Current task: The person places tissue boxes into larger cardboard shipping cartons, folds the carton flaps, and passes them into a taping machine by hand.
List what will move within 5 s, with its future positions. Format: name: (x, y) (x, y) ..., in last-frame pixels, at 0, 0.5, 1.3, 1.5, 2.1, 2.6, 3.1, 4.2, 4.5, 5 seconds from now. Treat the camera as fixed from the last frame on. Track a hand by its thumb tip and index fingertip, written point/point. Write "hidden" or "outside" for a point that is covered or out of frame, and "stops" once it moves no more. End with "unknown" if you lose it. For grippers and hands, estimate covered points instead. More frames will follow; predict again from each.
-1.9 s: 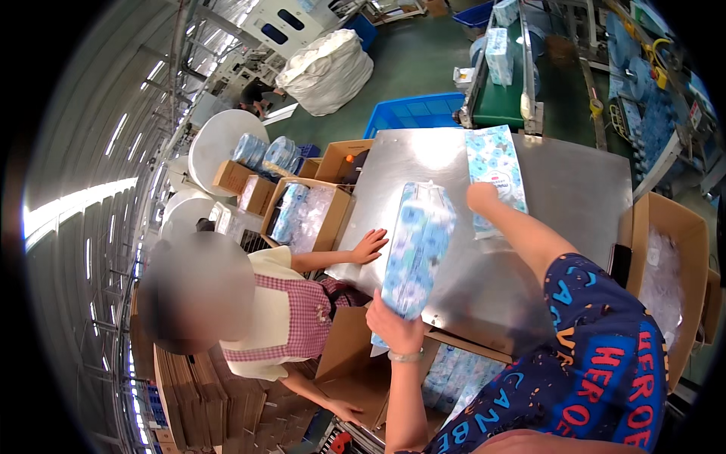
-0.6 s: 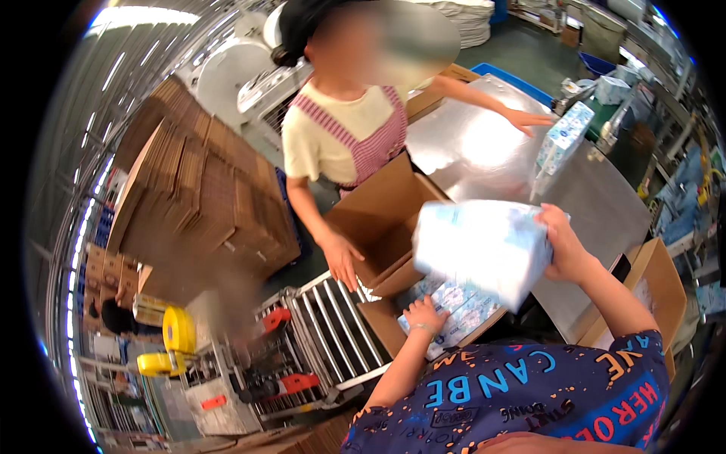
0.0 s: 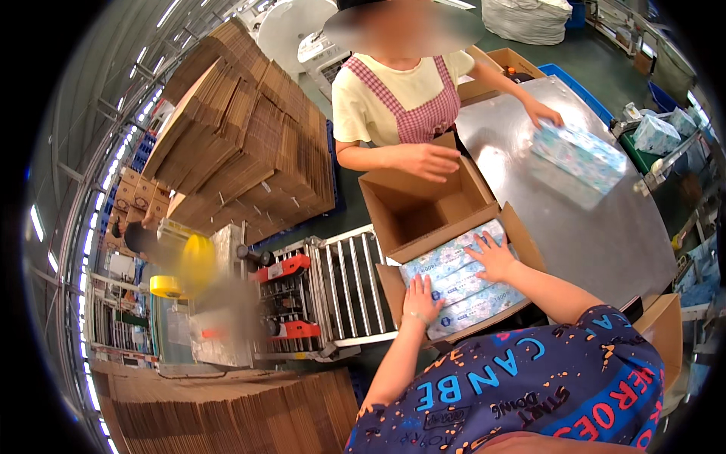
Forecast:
blue floral tissue pack: (458, 284) (467, 281) (358, 312) (356, 308) hidden hidden hidden hidden hidden hidden
blue floral tissue pack: (450, 257) (456, 256) (350, 290) (349, 289) hidden hidden hidden hidden hidden hidden
brown cardboard shipping carton: (456, 281) (466, 283) (359, 306) (360, 308) (364, 316) (336, 281) (294, 283) (237, 324) (237, 324) hidden
brown cardboard shipping carton: hidden hidden hidden hidden hidden hidden hidden (129, 446) (123, 440) (107, 367)
left hand: (443, 296)/(426, 275) (407, 312)/(392, 304) (355, 357)/(352, 336) (353, 321)/(336, 298) (368, 322)/(349, 309) (331, 287)/(323, 274) (297, 297)/(285, 289) (118, 405)/(117, 399) (113, 402)/(111, 405) (180, 335)/(137, 346)
right hand: (477, 275)/(466, 249) (531, 260)/(529, 250) (380, 323)/(381, 297) (386, 308)/(384, 285) (396, 299)/(406, 271) (373, 265)/(387, 255) (321, 261)/(332, 247) (416, 298)/(420, 297) (440, 294)/(443, 292) (376, 305)/(361, 272)

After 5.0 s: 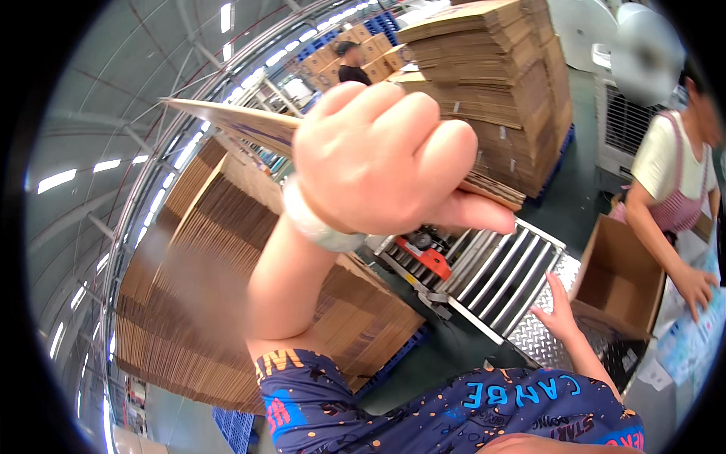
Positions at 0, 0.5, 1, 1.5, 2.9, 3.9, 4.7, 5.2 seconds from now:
brown cardboard shipping carton: (306, 138) (572, 323) (586, 323) (606, 346) (549, 321) (588, 344) (601, 353) (601, 353)
left hand: (494, 206)/(409, 160) (500, 247)/(491, 234) (554, 276)/(558, 251) (575, 300)/(563, 296) (477, 276)/(485, 291) (520, 311)/(510, 309) (667, 375)/(692, 356) (678, 348)/(701, 338)
right hand: (536, 312)/(551, 277) (598, 354)/(608, 352) (594, 374)/(593, 368) (603, 404)/(601, 402) (595, 351)/(599, 361) (640, 366)/(649, 358) unknown

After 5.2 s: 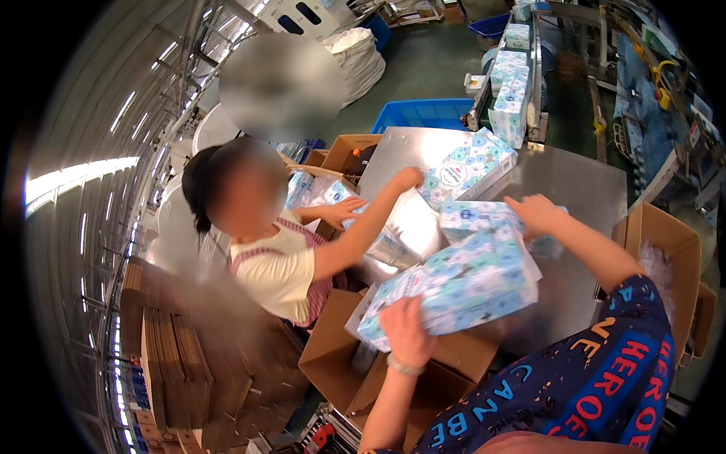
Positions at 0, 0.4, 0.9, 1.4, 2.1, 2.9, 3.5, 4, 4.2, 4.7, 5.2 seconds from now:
blue floral tissue pack: (454, 289) (411, 366) (494, 358) (480, 371) (469, 386) (469, 386) hidden hidden hidden hidden hidden
blue floral tissue pack: (493, 220) (495, 269) (428, 376) (450, 367) (450, 367) (450, 367) (450, 367) hidden hidden hidden hidden
blue floral tissue pack: (510, 108) (510, 108) (510, 108) (510, 108) (479, 281) (452, 363) (473, 375) (480, 380) (478, 379) (475, 370) (475, 370)
blue floral tissue pack: (509, 68) (509, 68) (509, 68) (509, 68) (475, 185) (494, 247) (490, 271) (419, 390) (437, 360) (432, 353) (432, 353)
left hand: (429, 322)/(420, 295) (414, 408)/(389, 397) (481, 386)/(465, 363) (446, 391)/(438, 383) (470, 306)/(461, 267) (420, 390)/(419, 359) (467, 400)/(454, 374) (475, 396)/(462, 370) (484, 391)/(469, 366) (460, 370)/(440, 358) (454, 366)/(446, 361)
right hand: (526, 243)/(508, 201) (508, 248)/(510, 242) (457, 367)/(417, 372) (447, 364)/(456, 356) (455, 240)/(468, 229) (505, 259)/(515, 257) (484, 287)/(459, 255) (435, 385)/(409, 410) (437, 367)/(422, 385) (539, 258)/(529, 245) (626, 321)/(632, 320)

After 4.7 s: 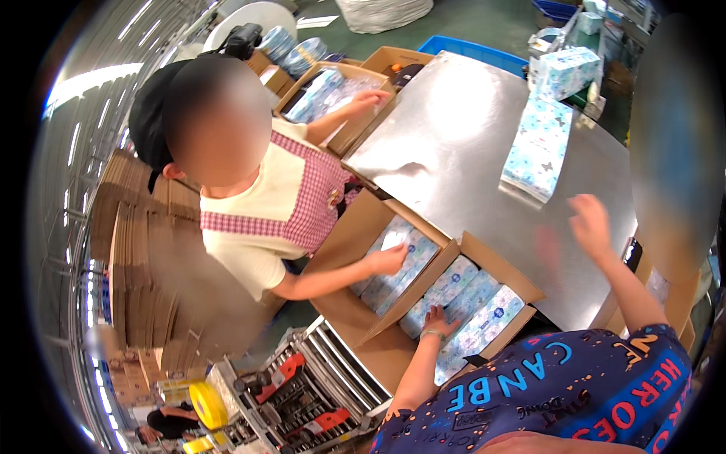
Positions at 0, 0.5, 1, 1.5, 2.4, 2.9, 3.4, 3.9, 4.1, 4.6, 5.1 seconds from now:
small clear plastic bag: hidden hidden (655, 300) (503, 308) (421, 318) (452, 303) (479, 290) (465, 308) (466, 304) hidden hidden
blue floral tissue pack: hidden hidden hidden hidden hidden (630, 46) (630, 46) (623, 73) (617, 90) (651, 171) (612, 214)
left hand: (460, 321)/(438, 304) (455, 315)/(445, 308) (464, 316)/(461, 306) (492, 308)/(492, 307) (434, 315)/(428, 315) (461, 301)/(458, 296) (488, 290)/(486, 282) (473, 307)/(472, 300) (473, 302)/(472, 296) (513, 246)/(505, 220) (507, 254)/(512, 211)
right hand: (580, 219)/(575, 203) (620, 319)/(624, 321) (660, 302)/(657, 303) (509, 303)/(508, 302) (537, 239)/(534, 231) (547, 135)/(540, 102) (572, 219)/(584, 202) (541, 111)/(554, 93) (531, 125)/(543, 111) (535, 172)/(543, 157) (565, 202)/(569, 214)

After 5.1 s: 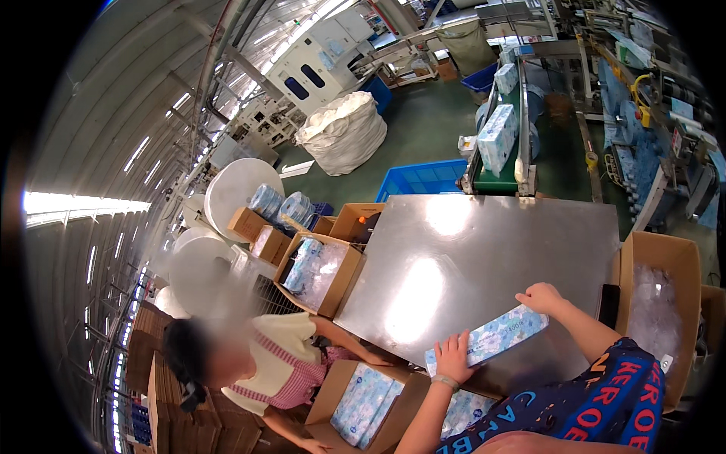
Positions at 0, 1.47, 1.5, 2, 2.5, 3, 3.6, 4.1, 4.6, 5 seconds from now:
brown cardboard shipping carton: (454, 417) (454, 417) (454, 417) (454, 417) (454, 417) (444, 432) outside outside outside outside
blue floral tissue pack: (490, 338) (435, 440) (433, 444) outside outside outside outside outside hidden hidden
blue floral tissue pack: (497, 138) (487, 317) (481, 321) outside (418, 425) (415, 430) outside outside hidden hidden
left hand: (476, 363)/(466, 329) (461, 430)/(436, 416) (462, 429)/(437, 416) (450, 436)/(426, 428) (440, 442)/(420, 438) outside outside outside outside outside
right hand: (518, 296)/(529, 302) (487, 327)/(465, 302) (484, 329)/(460, 307) (435, 431)/(402, 442) (454, 398)/(441, 383) (479, 384)/(473, 377) outside outside outside/(400, 441) outside/(361, 453)

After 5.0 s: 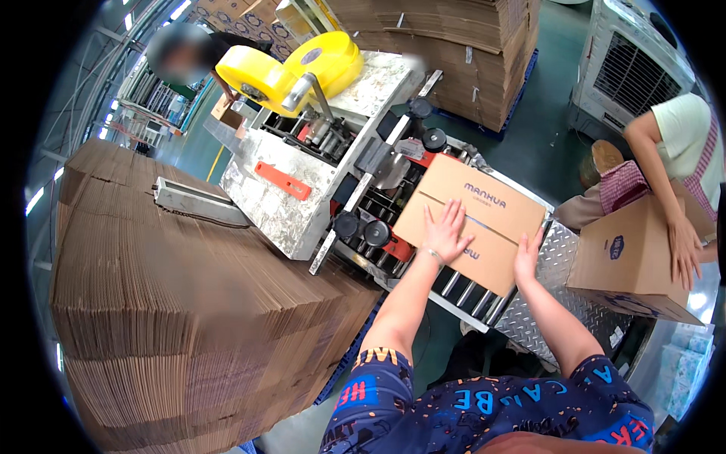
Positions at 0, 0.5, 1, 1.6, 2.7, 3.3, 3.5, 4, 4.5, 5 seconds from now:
brown cardboard shipping carton: (471, 224) (422, 194) (372, 265) (372, 265) hidden hidden hidden hidden hidden hidden
left hand: (471, 234)/(461, 204) (425, 231)/(420, 213) (93, 309)/(72, 290) (55, 297)/(52, 292) unknown
right hand: (526, 234)/(542, 226) (488, 219)/(487, 225) (503, 301)/(503, 305) (511, 316)/(511, 316) (526, 311)/(528, 310) (549, 347)/(587, 294) (603, 398)/(648, 363) (630, 374)/(646, 363) (616, 401)/(620, 393) (622, 413)/(622, 417)

